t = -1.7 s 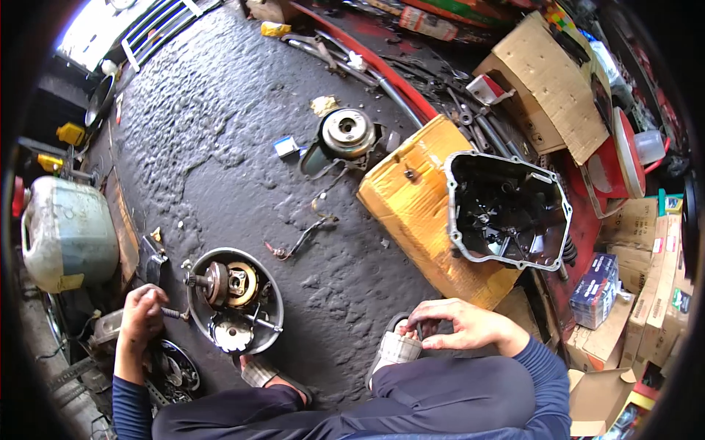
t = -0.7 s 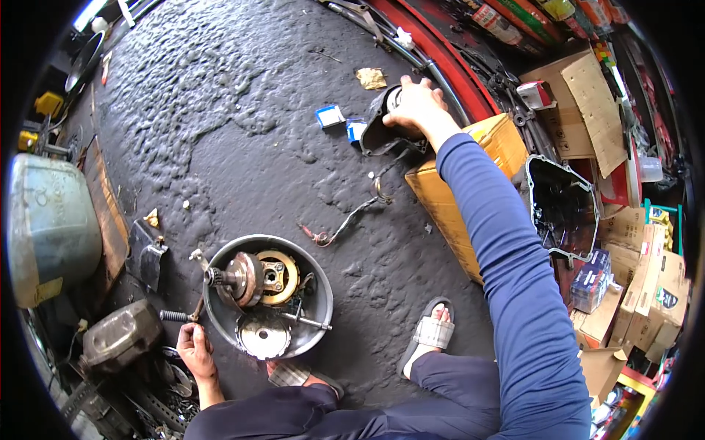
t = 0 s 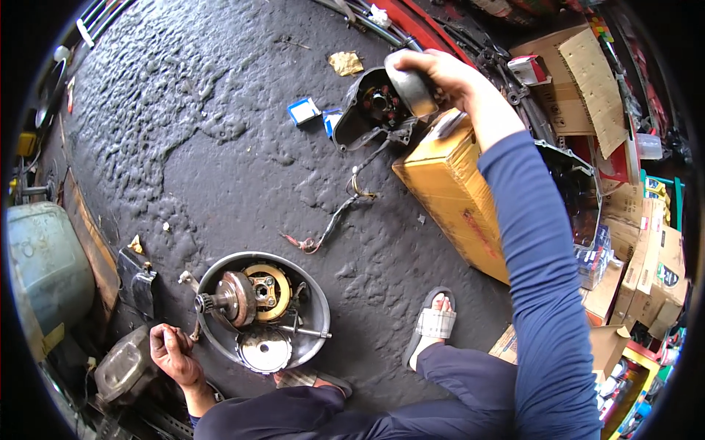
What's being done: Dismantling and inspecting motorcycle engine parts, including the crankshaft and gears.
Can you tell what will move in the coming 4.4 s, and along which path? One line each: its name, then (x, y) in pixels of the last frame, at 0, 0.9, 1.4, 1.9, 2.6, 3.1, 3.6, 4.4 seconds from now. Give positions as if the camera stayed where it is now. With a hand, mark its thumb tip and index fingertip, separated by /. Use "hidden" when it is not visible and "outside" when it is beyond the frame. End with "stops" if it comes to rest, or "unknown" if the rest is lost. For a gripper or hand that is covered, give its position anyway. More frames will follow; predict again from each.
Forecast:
round metal flywheel rotor: (412, 86) (469, 248) (407, 120) (382, 89) (394, 75) (369, 117) stops
black sprocket cover: (137, 283) (137, 283) (137, 283) (137, 283) (137, 283) (139, 283) (115, 299) (115, 299)
small metal bowl of bolts and washers: (190, 398) (190, 398) (190, 398) (190, 398) (190, 398) (190, 398) (190, 398) (240, 401)
large round metal plate: (192, 400) (192, 400) (192, 400) (192, 400) (192, 400) (192, 400) (192, 400) (250, 398)
small round ribbed metal cover: hidden hidden hidden (178, 394) (178, 394) (178, 394) (178, 394) (242, 400)
short black cable: hidden hidden hidden (231, 417) (231, 417) (231, 417) (231, 417) (248, 415)
left hand: (166, 329)/(170, 328) (343, 157)/(337, 163) (330, 195)/(312, 193) (233, 371)/(237, 372) (172, 301)/(143, 292) (160, 282)/(136, 270) (211, 376)/(206, 376) (265, 396)/(258, 402)
right hand: (397, 64)/(399, 72) (534, 254)/(451, 200) (390, 110)/(404, 84) (368, 99)/(405, 61) (382, 81)/(407, 51) (385, 152)/(382, 111) (327, 362)/(310, 353) (260, 376)/(231, 368)

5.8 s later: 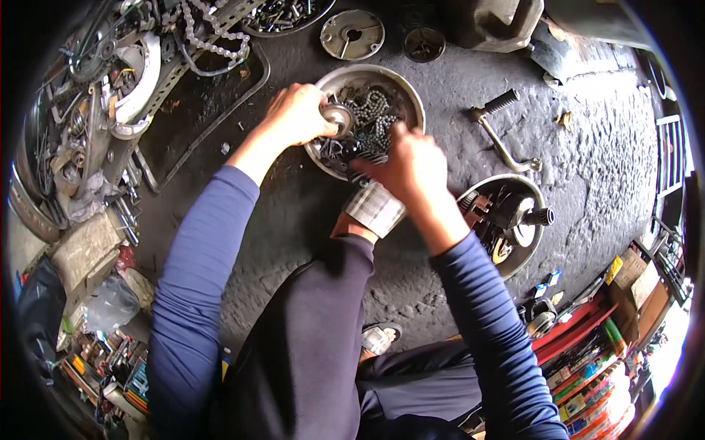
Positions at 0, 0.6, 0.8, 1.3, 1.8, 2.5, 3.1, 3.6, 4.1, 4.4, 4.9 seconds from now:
dark toothed gear: (336, 119) (350, 96) (343, 97) (378, 39) hidden hidden hidden hidden (394, 9) stops
bundle of timing chains: (374, 115) (374, 115) (374, 115) (374, 115) (364, 123) (418, 90) (455, 79) (440, 72) (367, 103) (357, 114) (357, 114)
small black roller wheel: (353, 144) (353, 144) (353, 144) (353, 144) (353, 144) (300, 121) (298, 126) (333, 125) stops
short black cable: hidden hidden (258, 162) (308, 46) hidden hidden hidden hidden hidden hidden hidden
left hand: (332, 125)/(320, 112) (310, 127)/(315, 115) (298, 119)/(293, 112) (315, 83)/(312, 76) (354, 159)/(340, 133) (309, 131)/(297, 110) (309, 135)/(299, 116) (306, 128)/(298, 107) (247, 134)/(257, 138) (264, 141)/(274, 148) (375, 176)/(375, 174)
right hand: (374, 146)/(407, 121) (372, 75)/(412, 48) (358, 109)/(348, 87) (392, 39)/(389, 42) (390, 132)/(379, 96) (416, 106)/(424, 81) (462, 94)/(460, 56) (437, 107)/(452, 44) (362, 115)/(364, 86) (367, 156)/(388, 109) (455, 294)/(454, 296)

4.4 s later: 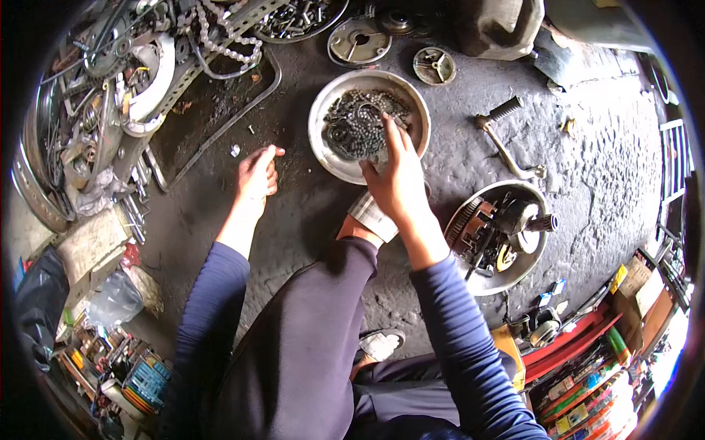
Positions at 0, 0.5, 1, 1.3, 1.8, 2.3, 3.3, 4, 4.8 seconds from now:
large metal basin with clutch parts: (497, 236) (497, 236) (519, 241) (517, 268) (514, 414) hidden hidden hidden hidden
left hand: (274, 146)/(283, 153) (380, 181)/(381, 180) (473, 188)/(457, 186) (452, 223)/(431, 217) (442, 364)/(413, 358) unknown
right hand: (373, 162)/(393, 116) (458, 301)/(457, 304) (512, 257)/(505, 254) (487, 286)/(478, 288) (453, 397)/(442, 401) unknown

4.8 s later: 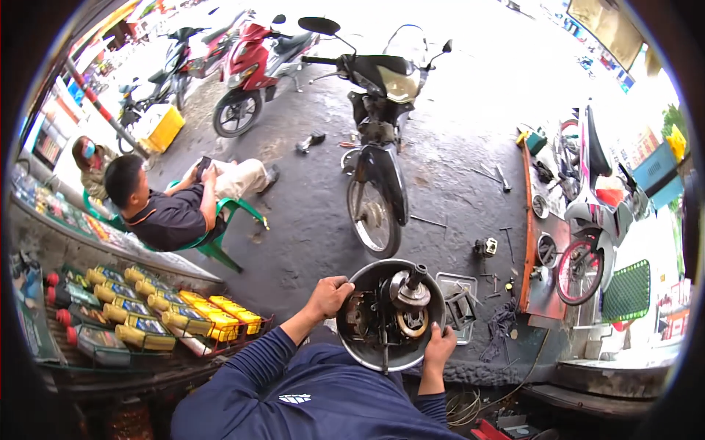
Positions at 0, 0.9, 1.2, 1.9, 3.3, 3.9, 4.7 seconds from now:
large metal basin with clutch parts: (390, 315) (296, 173) (294, 154) (304, 172) (319, 169) stops
small metal pins and clips: hidden hidden hidden hidden (291, 152) (251, 113) (340, 25)
left hand: (353, 286)/(350, 294) (260, 185)/(258, 193) (264, 167)/(262, 172) (284, 177)/(283, 180) (282, 150)/(296, 149) (243, 112)/(257, 110) (340, 23)/(346, 21)
right hand: (437, 323)/(435, 333) (340, 163)/(343, 167) (329, 150)/(335, 156) (324, 171)/(328, 175) (301, 204)/(303, 206) (325, 134)/(328, 138) (361, 88)/(361, 94)

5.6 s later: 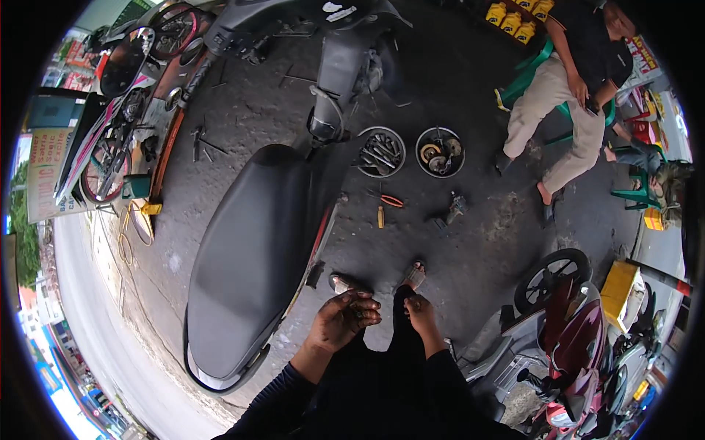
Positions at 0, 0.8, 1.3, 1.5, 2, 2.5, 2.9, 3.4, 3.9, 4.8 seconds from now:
left hand: (345, 297)/(367, 295) (412, 277)/(421, 276) (413, 286)/(424, 279) (406, 283)/(420, 274) (386, 252)/(395, 252) (402, 268)/(412, 261) (407, 271)/(416, 265) (409, 284)/(419, 276) (415, 279)/(426, 272) (227, 416)/(234, 403)
right hand: (407, 299)/(409, 301) (440, 294)/(435, 291) (441, 289)/(436, 286) (438, 290)/(434, 287) (424, 285)/(420, 284) (429, 287)/(423, 286) (430, 292)/(425, 291) (437, 303)/(433, 301) (431, 303)/(430, 302) (292, 417)/(293, 412)

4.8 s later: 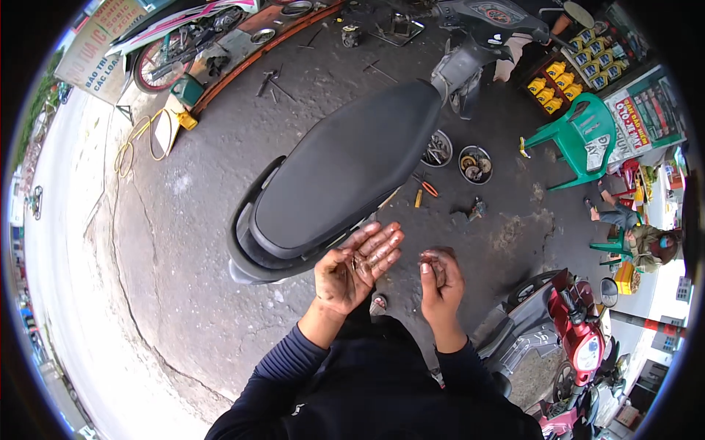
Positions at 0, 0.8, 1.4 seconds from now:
small metal pins and clips: (359, 264) (122, 199) (183, 49)
left hand: (349, 254)/(379, 227) (113, 184)/(132, 167) (188, 37)/(202, 32)
right hand: (426, 269)/(428, 261) (161, 174)/(157, 179) (210, 32)/(205, 35)

